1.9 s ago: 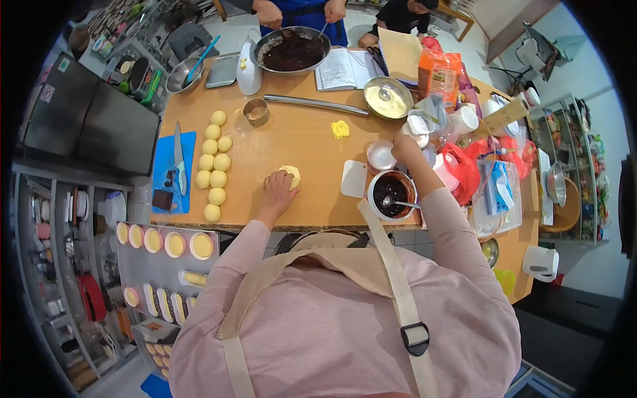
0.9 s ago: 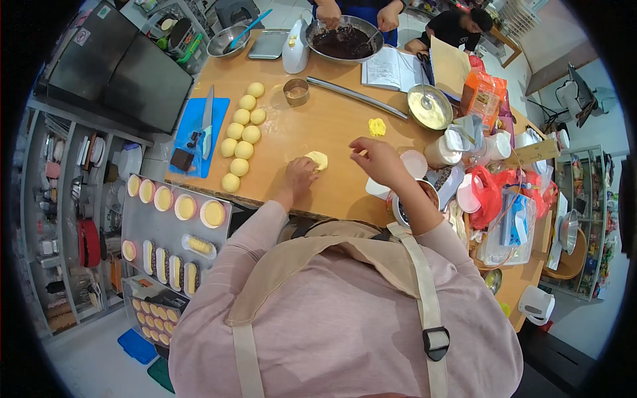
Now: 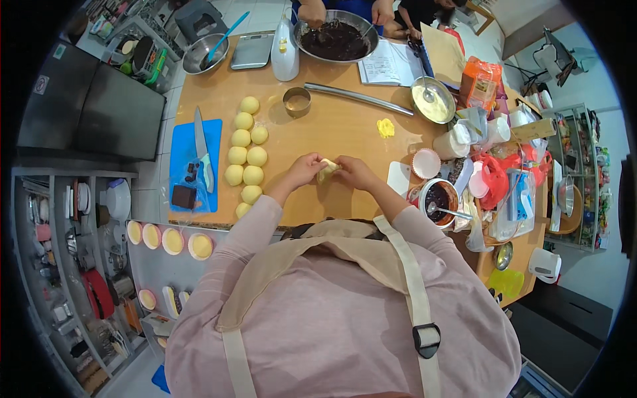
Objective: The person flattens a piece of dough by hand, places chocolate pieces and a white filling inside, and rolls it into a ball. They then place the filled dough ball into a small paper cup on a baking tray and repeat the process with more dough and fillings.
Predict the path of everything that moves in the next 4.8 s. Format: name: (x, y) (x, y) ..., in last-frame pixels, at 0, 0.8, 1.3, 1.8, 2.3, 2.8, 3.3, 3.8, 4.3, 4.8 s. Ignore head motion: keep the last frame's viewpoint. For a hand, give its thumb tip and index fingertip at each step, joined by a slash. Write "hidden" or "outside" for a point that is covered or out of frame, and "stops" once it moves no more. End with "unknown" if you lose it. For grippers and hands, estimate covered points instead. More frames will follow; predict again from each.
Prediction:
pale yellow dough piece: (326, 170) (321, 179) (319, 180) (319, 180) (319, 180) (319, 179) (318, 179) (319, 180) (334, 226) (317, 221)
left hand: (325, 162)/(325, 165) (306, 165)/(311, 167) (277, 167)/(266, 155) (338, 153)/(354, 111) (376, 160)/(399, 117) (294, 148)/(315, 87) (311, 175)/(295, 157) (317, 181)/(313, 171) (296, 171)/(320, 171) (286, 198)/(309, 175)
right hand: (334, 173)/(333, 164) (338, 148)/(346, 140) (362, 130)/(381, 113) (342, 157)/(357, 108) (378, 190)/(395, 124) (348, 233)/(341, 149) (329, 158)/(335, 161) (325, 177)/(324, 168) (338, 212)/(327, 203) (308, 162)/(299, 152)

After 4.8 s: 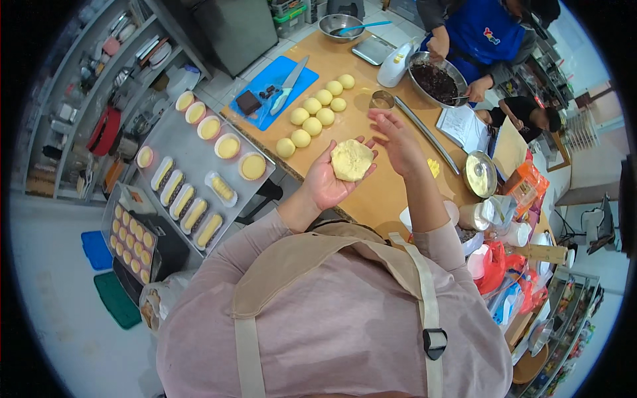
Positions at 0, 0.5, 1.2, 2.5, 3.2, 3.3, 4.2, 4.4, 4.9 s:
pale yellow dough piece: (350, 160) (294, 135) (197, 156) (223, 101) (246, 121) (242, 129) (191, 128) (213, 106) (303, 110)
bunch of dark chocolate pieces: (267, 94) (267, 94) (268, 97) (228, 96) (251, 121) (249, 132) (199, 131) (224, 111) (309, 117)
small dark chocolate piece: hidden hidden hidden (250, 90) (250, 90) (250, 90) (258, 82) (225, 92) (306, 110)
left hand: (334, 141)/(363, 136) (284, 127)/(302, 116) (188, 158)/(195, 146) (225, 101)/(239, 88) (248, 114)/(259, 106) (241, 126)/(250, 119) (186, 131)/(197, 116) (212, 108)/(223, 94) (306, 100)/(320, 94)
right hand: (372, 121)/(368, 115) (314, 128)/(316, 112) (277, 99)/(270, 92) (240, 109)/(228, 96) (258, 117)/(250, 114) (254, 105)/(246, 101) (263, 89)/(267, 80) (241, 100)/(237, 90) (317, 127)/(316, 113)

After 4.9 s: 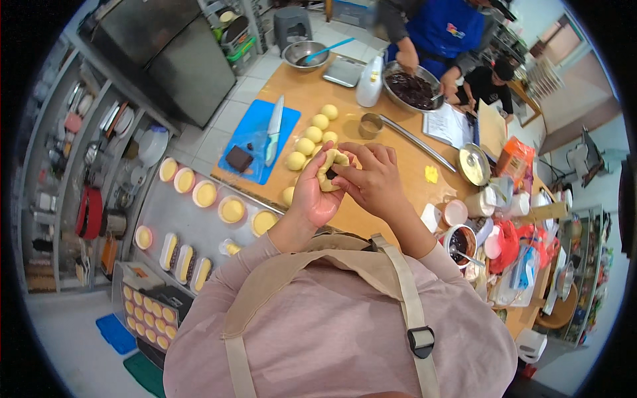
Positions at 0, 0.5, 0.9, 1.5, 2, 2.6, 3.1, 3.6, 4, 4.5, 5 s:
pale yellow dough piece: (331, 170) (397, 185) (399, 189) (397, 185) (426, 188) (422, 188) (446, 184) (415, 183) (399, 178) stops
piping bag of white filling: hidden hidden (474, 273) (476, 270) (527, 270) (532, 253) (492, 219) (441, 190) (414, 186) (408, 183) (409, 179)
bunch of dark chocolate pieces: (331, 172) (397, 185) (399, 189) (397, 184) (426, 188) (422, 188) (446, 184) (415, 183) (398, 178) (396, 180) (398, 184)
left hand: (320, 154)/(332, 143) (388, 170)/(402, 162) (393, 175)/(405, 169) (391, 171)/(404, 164) (421, 174)/(433, 169) (415, 173)/(429, 166) (440, 165)/(456, 161) (409, 161)/(424, 158) (390, 156)/(408, 154) (391, 158)/(409, 157) (396, 158)/(410, 156)
right hand: (342, 181)/(339, 168) (506, 202)/(507, 195) (504, 273)/(504, 271) (478, 275)/(484, 267) (522, 253)/(521, 256) (522, 226)/(520, 224) (473, 199)/(467, 199) (438, 176)/(442, 191) (412, 174)/(426, 186) (412, 167)/(429, 181) (404, 172)/(420, 179)

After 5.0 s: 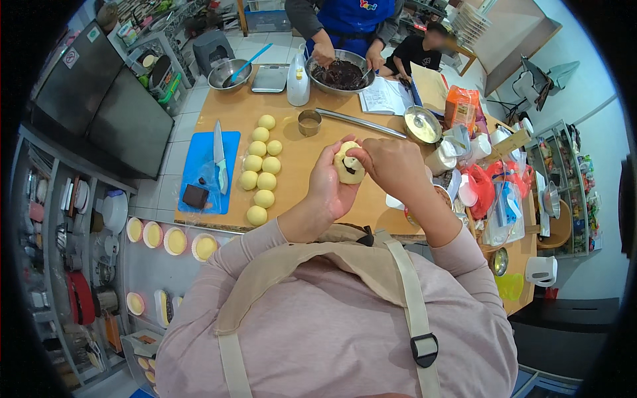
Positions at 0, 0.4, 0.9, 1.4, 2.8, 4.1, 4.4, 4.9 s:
pale yellow dough piece: (348, 163) (350, 162) (349, 159) (352, 161) (353, 181) (424, 170) (409, 162) (385, 162)
piping bag of white filling: (354, 159) (358, 156) (366, 154) (367, 161) (474, 203) (478, 227) stops
left hand: (338, 144)/(352, 137) (337, 142)/(351, 136) (335, 140)/(352, 134) (338, 141)/(354, 134) (344, 166)/(357, 160) (411, 155)/(427, 142) (395, 145)/(412, 133) (370, 146)/(386, 143)
right hand: (349, 154)/(369, 156) (357, 149)/(373, 150) (367, 162)/(381, 153) (373, 166)/(376, 160) (462, 201)/(463, 184) (430, 199)/(446, 164) (422, 179)/(419, 167) (405, 164)/(403, 160)

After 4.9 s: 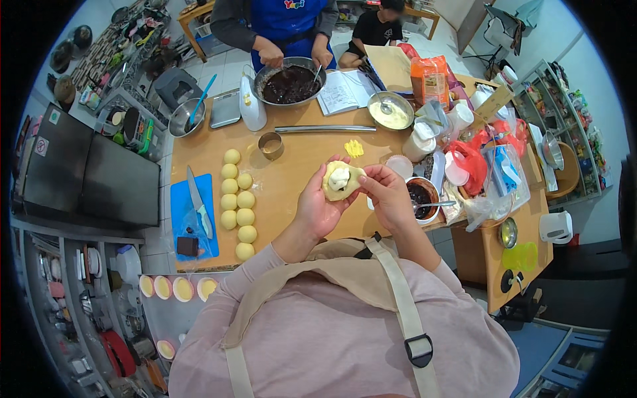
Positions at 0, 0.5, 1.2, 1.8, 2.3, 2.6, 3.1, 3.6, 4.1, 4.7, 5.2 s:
pale yellow dough piece: (341, 180) (334, 186) (317, 193) (320, 187) (327, 204) (329, 220) (311, 202) (316, 182) (290, 186) (298, 199) (301, 204)
left hand: (322, 167)/(339, 157) (311, 171)/(344, 170) (331, 203)/(326, 173) (313, 179)/(336, 166) (320, 183)/(346, 182) (322, 185)/(349, 186) (294, 178)/(312, 180) (308, 215)/(298, 154) (264, 171)/(292, 162) (286, 183)/(302, 168) (283, 187)/(313, 180)
right hand: (363, 177)/(361, 171) (344, 207)/(342, 177) (330, 196)/(346, 153) (336, 196)/(335, 175) (337, 200)/(332, 142) (330, 209)/(328, 150) (362, 148)/(360, 134) (319, 199)/(322, 170) (317, 193)/(316, 171) (315, 203)/(306, 194) (322, 210)/(304, 202)

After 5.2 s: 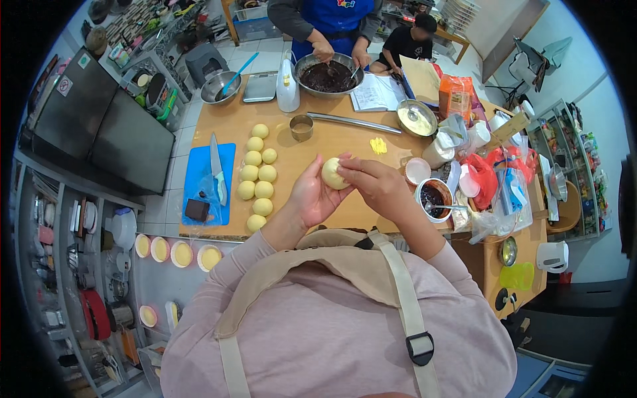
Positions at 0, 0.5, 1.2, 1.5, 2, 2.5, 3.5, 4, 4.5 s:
pale yellow dough piece: (336, 173) (335, 180) (372, 168) (385, 168) (423, 183) (440, 187) (450, 187) (445, 185) (432, 189)
left hand: (320, 156)/(350, 155) (320, 151)/(348, 151) (353, 142)/(371, 135) (368, 149)/(387, 148) (407, 154)/(426, 154) (419, 166)/(440, 163) (429, 170)/(445, 163) (426, 169)/(442, 165) (410, 176)/(424, 169)
right hand: (356, 182)/(343, 169) (355, 186)/(344, 177) (391, 175)/(386, 164) (406, 181)/(397, 167) (437, 192)/(436, 178) (455, 192)/(459, 180) (463, 195)/(463, 185) (462, 192)/(464, 185) (448, 198)/(449, 194)

